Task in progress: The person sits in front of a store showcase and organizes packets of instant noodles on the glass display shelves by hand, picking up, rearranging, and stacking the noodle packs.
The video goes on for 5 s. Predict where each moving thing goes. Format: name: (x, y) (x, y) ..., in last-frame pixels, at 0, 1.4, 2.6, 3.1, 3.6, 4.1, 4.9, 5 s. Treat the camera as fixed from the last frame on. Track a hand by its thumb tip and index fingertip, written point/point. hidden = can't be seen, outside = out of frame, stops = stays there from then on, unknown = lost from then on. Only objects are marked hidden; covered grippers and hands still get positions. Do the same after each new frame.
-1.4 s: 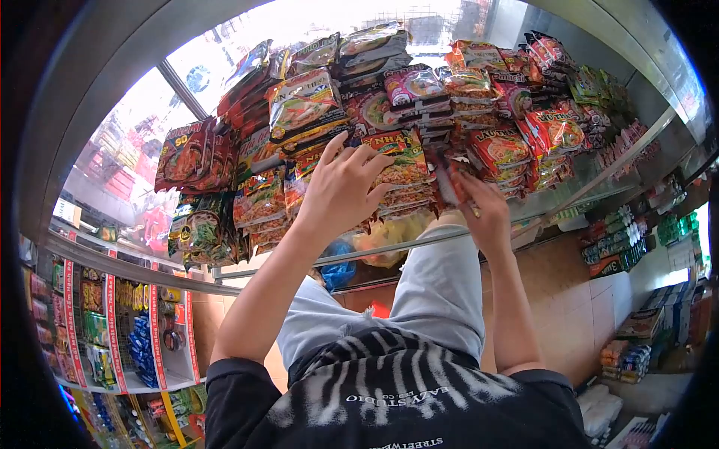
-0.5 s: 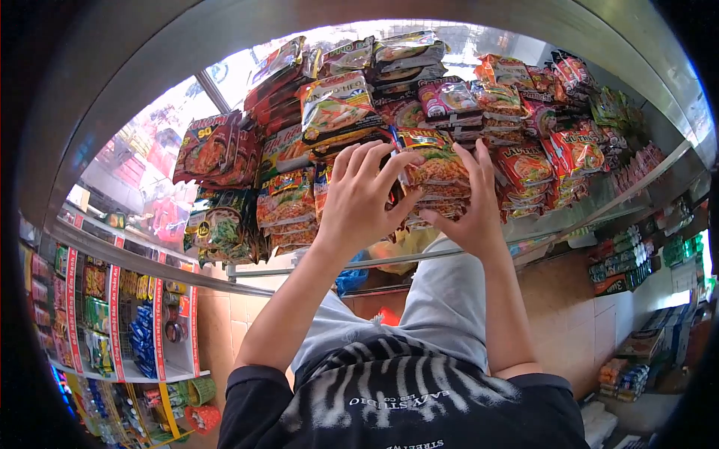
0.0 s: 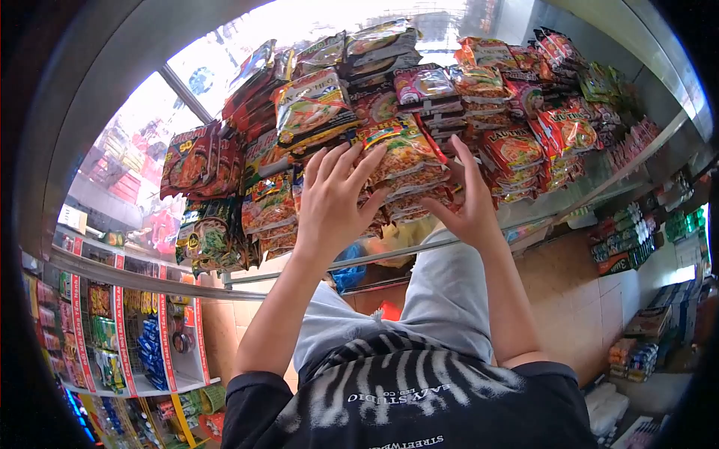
orange De Nhat noodle packet: hidden (303, 187) (320, 171) (320, 171) (320, 171) (300, 180) (316, 169) (315, 170)
left hand: (382, 189)/(380, 146) (290, 255)/(243, 214) (299, 231)/(273, 204) (288, 265)/(271, 248) (281, 231)/(264, 202) (280, 212)/(266, 195) (295, 227)/(259, 184) (297, 225)/(262, 184)
right hand: (428, 199)/(455, 141) (320, 214)/(288, 197) (426, 147)/(430, 120) (424, 160)/(434, 127) (408, 172)/(420, 127) (405, 177)/(414, 134) (334, 199)/(328, 157) (336, 203)/(331, 158)

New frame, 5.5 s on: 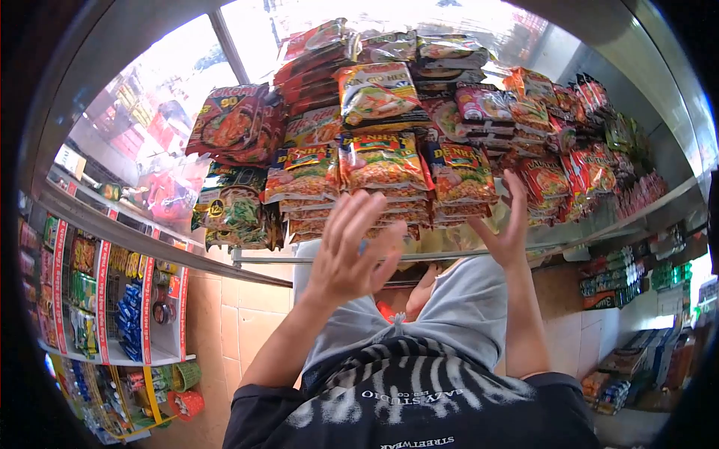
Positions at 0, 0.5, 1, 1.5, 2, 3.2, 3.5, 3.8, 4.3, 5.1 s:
orange De Nhat noodle packet: (461, 173) (461, 173) (461, 173) (476, 174) (505, 185) (513, 176) (515, 168) stops
stack of orange De Nhat noodle packets: (461, 196) (461, 196) (461, 196) (468, 191) (496, 200) (511, 194) (513, 187) stops
left hand: (396, 248)/(403, 222) (435, 288)/(438, 249) (470, 253)/(424, 216) (460, 222)/(431, 192) (485, 225)/(463, 195) unknown
right hand: (467, 218)/(509, 172) (469, 218)/(506, 172) (473, 217)/(498, 174) (490, 205)/(499, 166) (507, 217)/(523, 183) (482, 238)/(499, 221) (482, 229)/(501, 212) (475, 230)/(487, 213) (453, 229)/(462, 217) (417, 211)/(434, 161)

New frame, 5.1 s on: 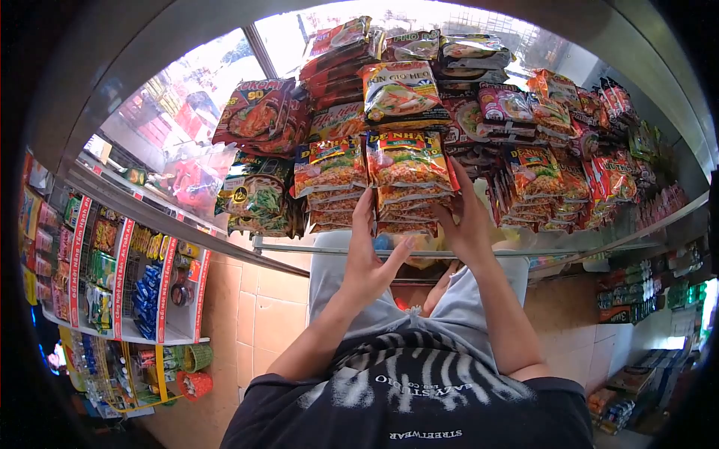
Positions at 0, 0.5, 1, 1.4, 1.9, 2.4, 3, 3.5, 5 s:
orange De Nhat noodle packet: (408, 158) (405, 156) (422, 161) (427, 168) (496, 195) (475, 197) (480, 191) (479, 185) (479, 185)
stack of orange De Nhat noodle packets: (409, 191) (407, 189) (422, 188) (427, 194) (488, 206) (476, 213) (480, 211) (482, 205) (482, 205)
left hand: (410, 239)/(371, 189) (411, 236)/(369, 180) (408, 217)/(383, 171) (407, 215)/(385, 159) unknown
right hand: (435, 208)/(454, 159) (431, 209)/(458, 153) (434, 212)/(462, 153) (432, 220)/(461, 158) (515, 232)/(522, 187) (464, 248)/(503, 198) (474, 241)/(508, 195) (481, 232)/(476, 195) (585, 402)/(627, 366)

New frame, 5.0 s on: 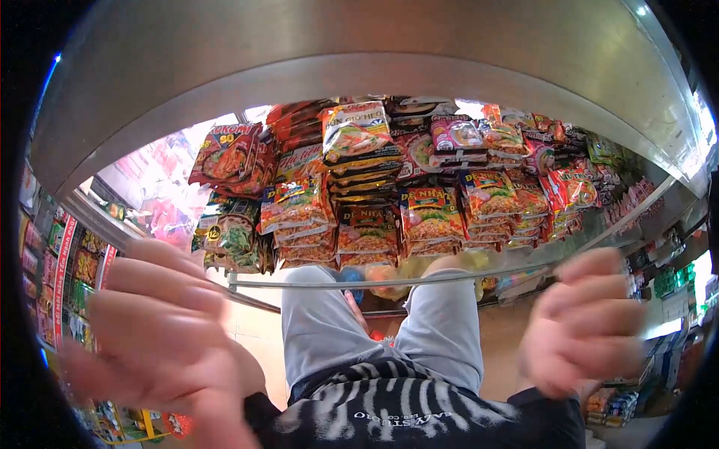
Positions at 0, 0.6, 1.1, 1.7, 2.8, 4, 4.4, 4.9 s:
small bunch of orange noodle packets: (367, 232) (367, 232) (367, 232) (367, 232) (361, 235) (442, 193) stops
orange De Nhat noodle packet: hidden hidden hidden hidden hidden (364, 242) (368, 242) (377, 264)
left hand: outside/(187, 339) (109, 425)/(72, 345) unknown
right hand: (529, 390)/(567, 351) (415, 282)/(428, 248) (374, 278)/(371, 264) (372, 248)/(370, 242) (381, 238)/(386, 240) (459, 221)/(441, 188) (453, 222)/(436, 188) (447, 255)/(439, 243)

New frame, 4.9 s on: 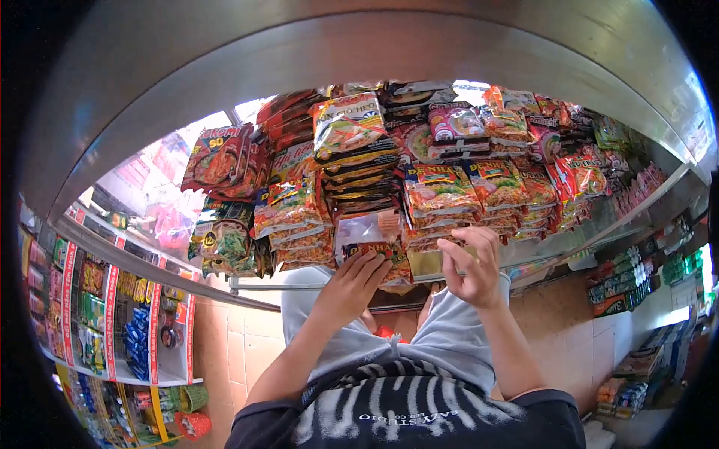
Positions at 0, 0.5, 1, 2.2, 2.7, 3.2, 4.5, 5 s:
orange De Nhat noodle packet: (377, 264) (483, 250) (509, 165) (500, 174) (500, 174) (500, 174) hidden hidden
bunch of orange De Nhat noodle packets: (288, 208) (288, 208) (288, 208) (288, 208) (295, 210) (296, 220) (454, 179) (447, 180)
left hand: (373, 291)/(385, 260) (438, 271)/(474, 239) (501, 192)/(522, 177) (288, 256)/(253, 236) (292, 243)/(260, 222) (339, 286)/(263, 249) (454, 201)/(436, 168) (414, 222)/(400, 188)
right hand: (450, 253)/(440, 242) (450, 263)/(454, 252) (467, 268)/(468, 263) (315, 252)/(324, 192) (313, 242)/(324, 190) (328, 256)/(337, 198) (525, 179)/(532, 156) (521, 185)/(544, 154)

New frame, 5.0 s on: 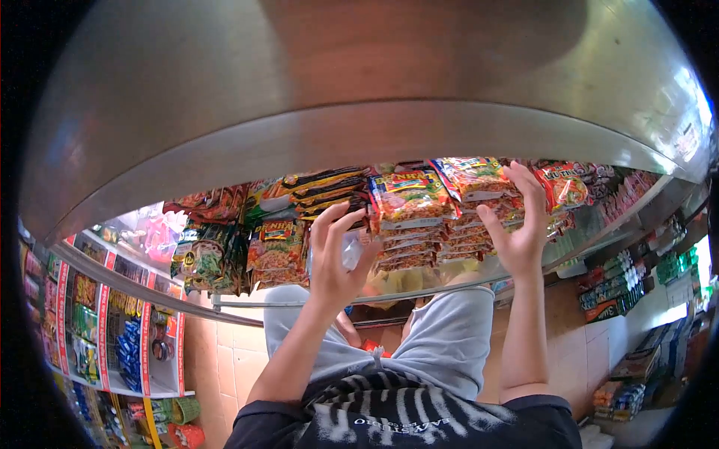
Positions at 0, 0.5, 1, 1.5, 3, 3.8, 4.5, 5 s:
bunch of orange De Nhat noodle packets: (277, 249) (277, 249) (283, 256) (287, 264) (397, 161) (413, 171) (412, 182) (410, 176)
orange De Nhat noodle packet: hidden hidden hidden hidden (443, 144) (492, 165) (485, 177) (485, 172)
left hand: (377, 244)/(360, 212) (281, 289)/(246, 276) (291, 287)/(251, 258) (289, 291)/(260, 267) (410, 200)/(348, 149) (393, 199)/(383, 176) (395, 216)/(384, 197) (393, 206)/(379, 177)
right hand: (486, 204)/(510, 170) (307, 312)/(291, 267) (319, 278)/(310, 230) (299, 286)/(314, 240) (433, 169)/(431, 141) (493, 190)/(514, 138) (481, 211)/(492, 170) (485, 204)/(495, 162)

